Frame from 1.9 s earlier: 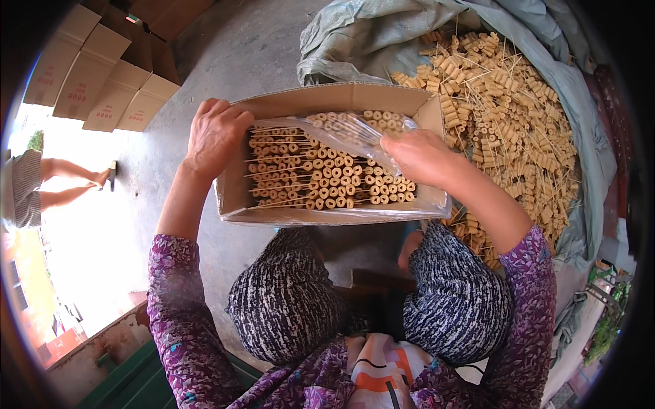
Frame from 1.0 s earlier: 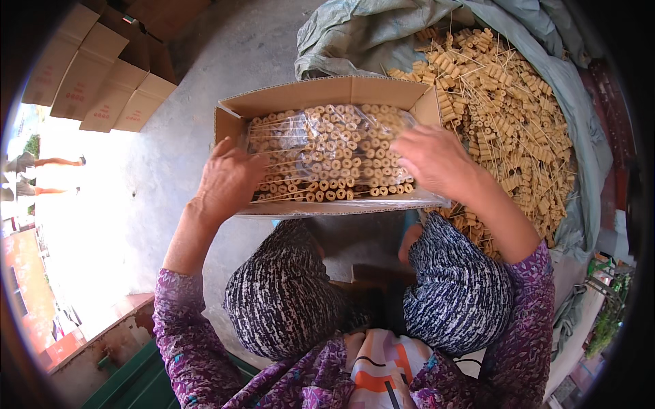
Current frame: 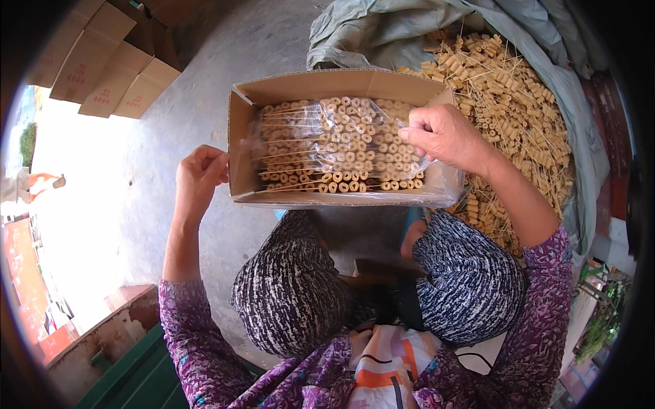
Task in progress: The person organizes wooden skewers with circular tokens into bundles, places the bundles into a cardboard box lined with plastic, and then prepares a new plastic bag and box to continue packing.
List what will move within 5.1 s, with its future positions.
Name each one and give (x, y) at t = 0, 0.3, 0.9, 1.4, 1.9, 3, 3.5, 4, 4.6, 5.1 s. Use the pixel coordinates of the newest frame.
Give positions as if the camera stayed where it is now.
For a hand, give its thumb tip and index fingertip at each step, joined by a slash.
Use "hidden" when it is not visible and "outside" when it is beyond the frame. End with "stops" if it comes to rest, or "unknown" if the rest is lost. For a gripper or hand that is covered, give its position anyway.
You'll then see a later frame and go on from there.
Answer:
clear plastic liner over skewers: (346, 141) (341, 142) (352, 141) (359, 143) (365, 147) (337, 162) (323, 146) (327, 144) stops
left hand: (229, 155)/(227, 160) (238, 172)/(228, 180) (264, 163)/(255, 165) (309, 164)/(304, 163) (291, 198)/(286, 160) (289, 199)/(294, 191) (279, 154)/(277, 154) (284, 123)/(277, 125) (291, 125)/(280, 122) (291, 118)/(296, 111)
right hand: (406, 135)/(427, 148) (447, 156)/(456, 134) (449, 179)/(451, 180) (452, 184)/(464, 192) (434, 146)/(441, 155) (245, 138)/(245, 141) (339, 172)/(330, 148) (323, 101)/(325, 100) (341, 110)/(345, 110) (342, 127)/(335, 108)

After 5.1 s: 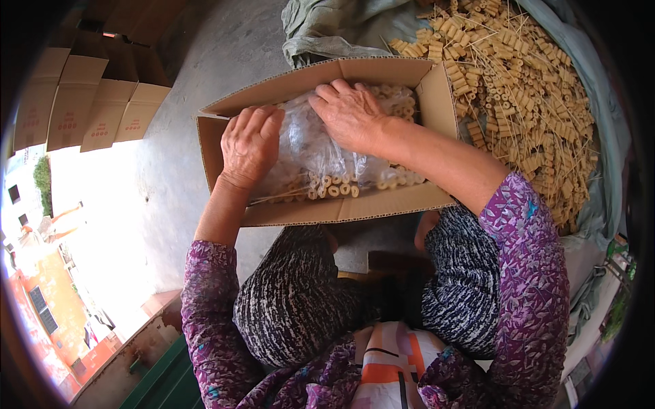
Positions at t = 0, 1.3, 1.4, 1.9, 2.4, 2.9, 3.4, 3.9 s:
cardboard box filled with skewers: (330, 141) (318, 147) (314, 145) (200, 218) (233, 317) (231, 336) (241, 315) (245, 316)
clear plastic liner over skewers: (317, 148) (311, 149) (312, 150) (202, 221) (237, 321) (234, 330) (247, 317) (250, 318)
left hand: (274, 124)/(278, 116) (237, 162)/(236, 163) (233, 161)/(238, 163) (176, 246)/(178, 248) (245, 350)/(249, 355) (253, 338)/(235, 341) (286, 339)/(280, 341) (287, 340)/(288, 342)
right hand: (333, 121)/(323, 102) (451, 133)/(446, 126) (451, 130)/(446, 127) (304, 128)/(296, 121) (244, 245)/(239, 238) (241, 235)/(228, 226) (274, 163)/(263, 154) (289, 114)/(280, 105)

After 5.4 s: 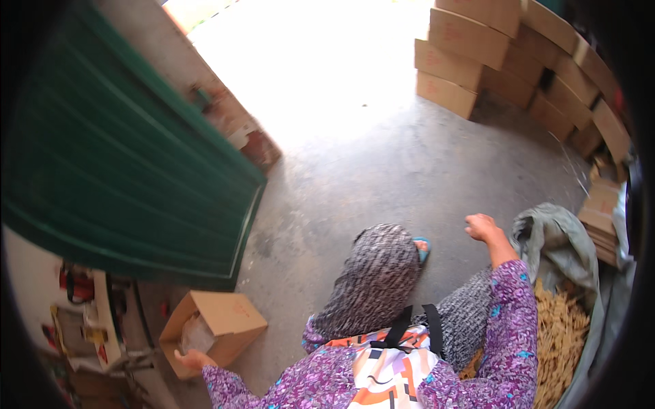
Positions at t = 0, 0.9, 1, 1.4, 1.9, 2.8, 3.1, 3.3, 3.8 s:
empty cardboard box with red print: (481, 12) (481, 12) (481, 12) (481, 12) (481, 12) (459, 1) (454, 1) outside outside
empty cardboard box with red print: (469, 39) (469, 39) (469, 39) (469, 39) (469, 39) (469, 39) (469, 39) (469, 39) (453, 39)
left hand: (189, 350)/(179, 347) (415, 179)/(422, 172) (423, 201)/(430, 195) (424, 235)/(423, 237) (459, 220)/(464, 219) (469, 29)/(479, 24) (472, 32)/(482, 26) (476, 33)/(481, 29) (443, 27)/(441, 29)
right hand: (470, 230)/(472, 224) (460, 283)/(462, 273) (465, 286)/(467, 274) (467, 292)/(471, 282) (504, 254)/(507, 251) (479, 268)/(479, 268) (476, 267)/(473, 273) (469, 270)/(466, 273) (474, 264)/(472, 265)

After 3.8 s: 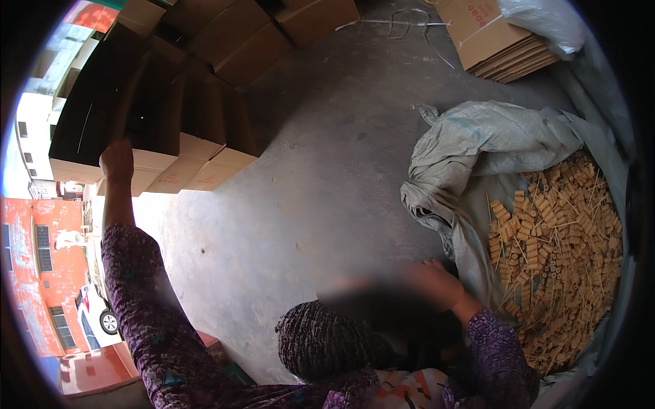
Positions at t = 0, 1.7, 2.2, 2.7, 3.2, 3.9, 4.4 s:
empty cardboard box with red print: (92, 118) (310, 89) stops
empty cardboard box with red print: (148, 128) (312, 194) stops
bundle of clear plastic bags: (542, 18) (542, 18) (536, 4) (536, 19) (532, 26) (537, 26) (538, 35)
left hand: (122, 150)/(124, 154) (435, 209)/(438, 183) (448, 218)/(451, 192) stops
right hand: (419, 277)/(418, 276) (554, 223)/(547, 186) (551, 5)/(553, 5) (549, 15)/(553, 18) (549, 20)/(551, 19) (550, 32)/(556, 36) (578, 46)/(578, 58)

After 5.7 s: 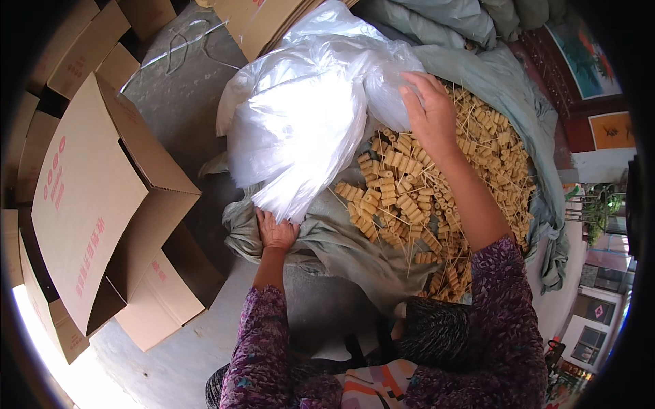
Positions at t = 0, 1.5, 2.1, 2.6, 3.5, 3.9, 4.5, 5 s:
single clear plastic bag: hidden hidden (419, 92) (410, 63) (115, 253) (168, 405) outside outside
left hand: (298, 220)/(288, 202) (297, 216)/(284, 198) (322, 206)/(338, 196) (378, 52)/(379, 37) unknown
right hand: (401, 89)/(402, 78) (432, 77)/(427, 84) (443, 88)/(436, 93) (454, 91)/(437, 76) (334, 245)/(315, 223) (455, 407)/outside outside outside

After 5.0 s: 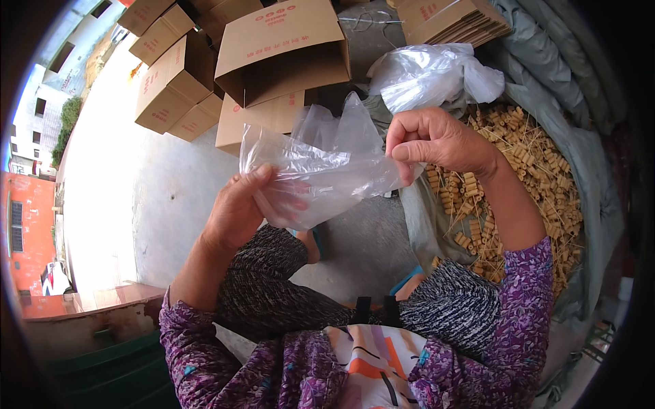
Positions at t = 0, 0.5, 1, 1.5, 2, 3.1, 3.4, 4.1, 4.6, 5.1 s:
empty cardboard box with red print: (283, 51) (283, 51) (283, 51) (283, 51) (289, 65) (277, 174) (307, 207) (345, 186) stops
single clear plastic bag: (322, 169) (325, 171) (321, 175) (358, 188) (357, 186) (472, 141) (519, 125) (327, 218) (377, 242) (362, 246)
left hand: (263, 163)/(293, 172) (244, 157)/(281, 156) (249, 156)/(284, 154) (306, 160)/(328, 164) (274, 48)/(282, 51) (268, 186)/(266, 173) (338, 227)/(335, 222) (268, 146)/(329, 146) (333, 236)/(337, 191) (328, 200)/(333, 202)
right hand: (392, 157)/(393, 158) (389, 130)/(374, 127) (379, 196)/(372, 180) (396, 239)/(384, 237) (396, 233)/(389, 239) (547, 106)/(540, 92) (564, 81)/(570, 57) (273, 259)/(242, 219) (298, 315)/(288, 311) (313, 323)/(291, 304)

